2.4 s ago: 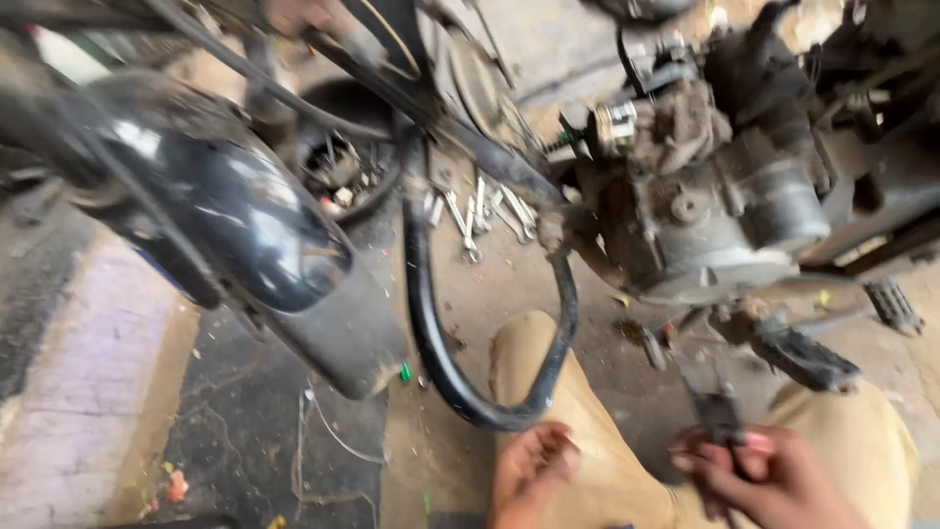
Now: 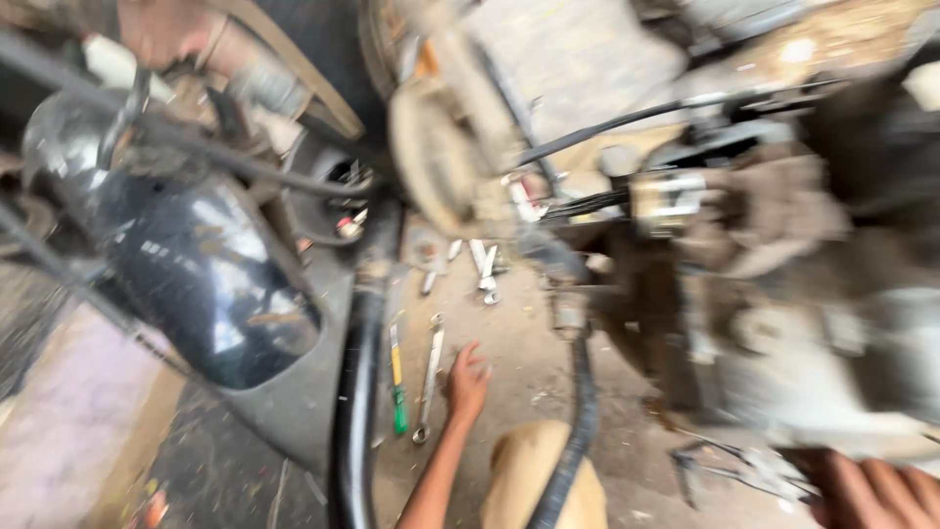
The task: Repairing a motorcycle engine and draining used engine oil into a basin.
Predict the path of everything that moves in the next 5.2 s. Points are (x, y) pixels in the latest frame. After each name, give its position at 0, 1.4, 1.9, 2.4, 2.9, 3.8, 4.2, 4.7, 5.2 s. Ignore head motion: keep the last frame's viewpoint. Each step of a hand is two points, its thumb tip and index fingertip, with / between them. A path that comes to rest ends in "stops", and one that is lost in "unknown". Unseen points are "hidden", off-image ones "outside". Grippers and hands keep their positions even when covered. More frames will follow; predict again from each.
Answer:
dirty brown rag: (767, 213) (767, 213) (787, 475) outside outside outside outside hidden hidden
green-handled screwdriver: (397, 385) (397, 385) (397, 385) (397, 385) (397, 385) (397, 385) (404, 523) (493, 435) (708, 223)
left hand: (486, 366)/(478, 346) outside outside outside outside (419, 448)/(410, 436) outside/(406, 517) unknown

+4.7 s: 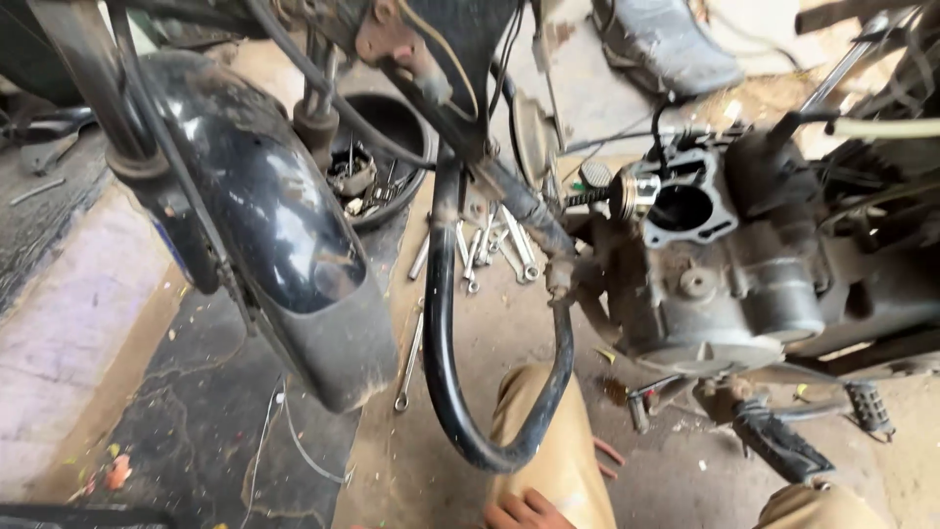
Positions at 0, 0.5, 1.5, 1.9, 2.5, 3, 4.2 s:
green-handled screwdriver: (502, 363) (671, 199) (701, 60) (712, 57) (697, 62) (680, 75) (677, 74)
metal piston: (634, 193) (634, 193) (634, 193) (652, 184) (660, 185) stops
right hand: outside/(502, 524) (756, 271)/(733, 281) (688, 77)/(701, 80) (704, 71)/(710, 76) (693, 79)/(698, 83) (673, 94)/(683, 93) (676, 91)/(669, 95)

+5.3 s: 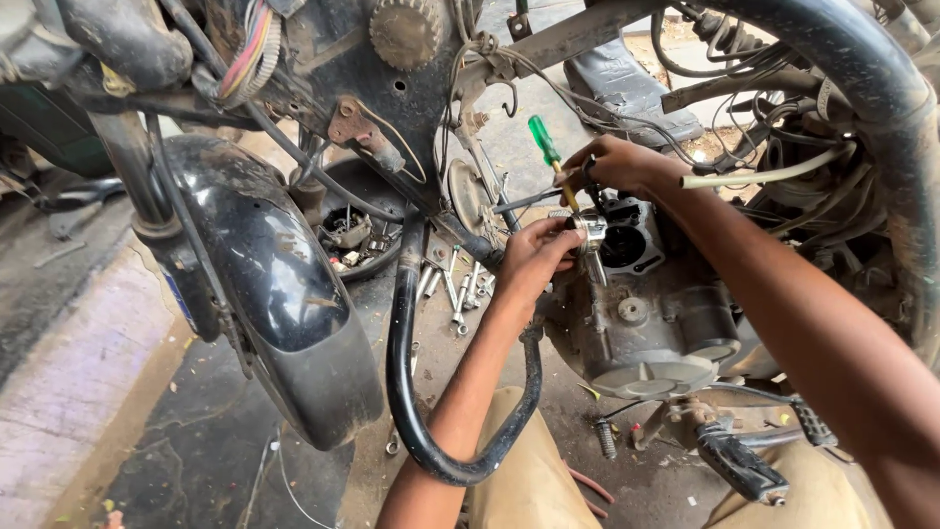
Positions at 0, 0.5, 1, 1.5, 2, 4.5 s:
green-handled screwdriver: (557, 166) (566, 151) (626, 363) outside (622, 521) hidden
metal piston: (589, 231) (577, 237) (562, 293) (489, 342) (461, 390) (375, 508)
left hand: (580, 232)/(575, 225) (576, 236)/(566, 229) (557, 305)/(538, 273) (476, 349)/(478, 349) (445, 401)/(449, 396) outside
right hand: (565, 171)/(561, 177) (567, 160)/(563, 168) (661, 104)/(654, 105) outside (605, 449)/(609, 449) outside

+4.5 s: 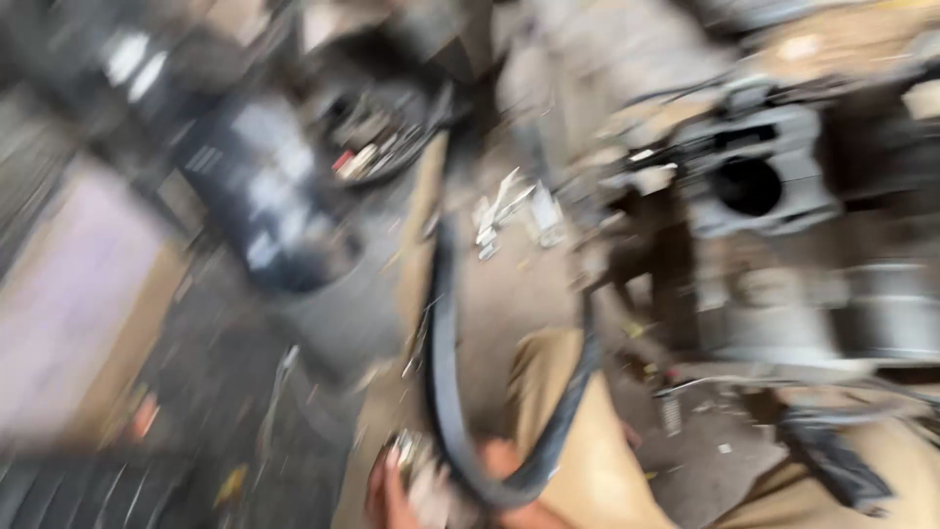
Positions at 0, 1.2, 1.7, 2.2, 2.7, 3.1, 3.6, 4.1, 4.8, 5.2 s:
metal piston: (402, 448) (394, 476) (394, 477) (408, 483) (411, 493) (414, 505) (417, 491) (422, 490) (433, 493) outside
steel piston pin: hidden (405, 496) (407, 500) (414, 519) outside outside (430, 513) (432, 507) (443, 505) outside
left hand: (401, 492)/(407, 477) (383, 480)/(385, 477) (390, 483)/(384, 481) (396, 492)/(395, 478) (401, 503)/(399, 486) (390, 502)/(407, 479) (406, 483)/(412, 467) (413, 482)/(418, 467) (426, 488)/(425, 469) outside/(423, 494)
right hand: (468, 516)/(466, 502) (425, 503)/(425, 483) (426, 512)/(430, 490) outside/(420, 488) outside/(427, 490) outside/(423, 504) (447, 517)/(460, 503) (453, 507)/(479, 514) (456, 507)/(476, 504) outside

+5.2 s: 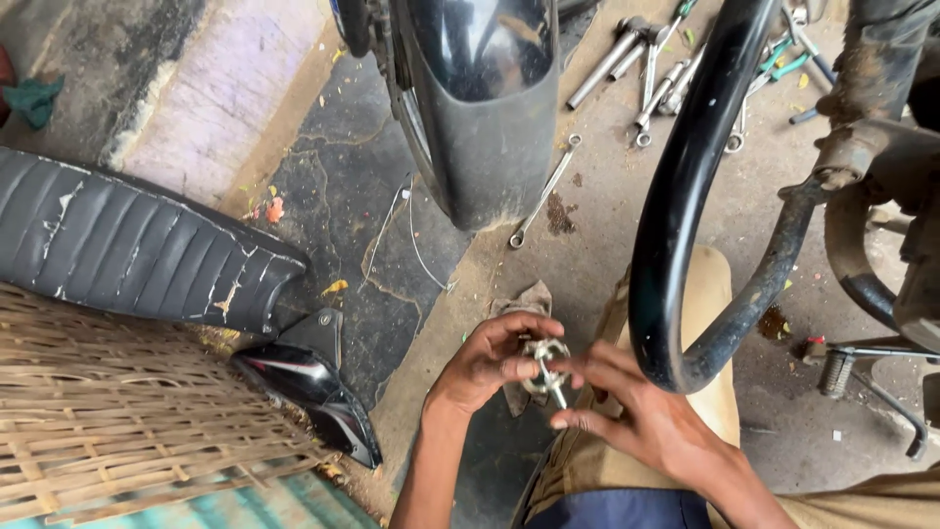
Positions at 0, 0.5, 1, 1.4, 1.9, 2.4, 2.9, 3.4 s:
metal piston: (545, 364) (556, 379) (556, 392) (563, 396) (585, 396) (605, 411) (804, 473) (871, 450)
left hand: (528, 369)/(553, 330) (538, 385)/(574, 345) (544, 398)/(580, 345) (529, 395)/(571, 325) (568, 387)/(570, 366) (517, 325)/(516, 320) (490, 310)/(488, 308) (592, 353)/(580, 299)
right hand: (559, 429)/(549, 366) (558, 438)/(573, 342) (561, 434)/(565, 358) (584, 425)/(583, 376) (601, 418)/(592, 381) (625, 435)/(625, 393) (787, 500)/(828, 459) (878, 483)/(874, 430)

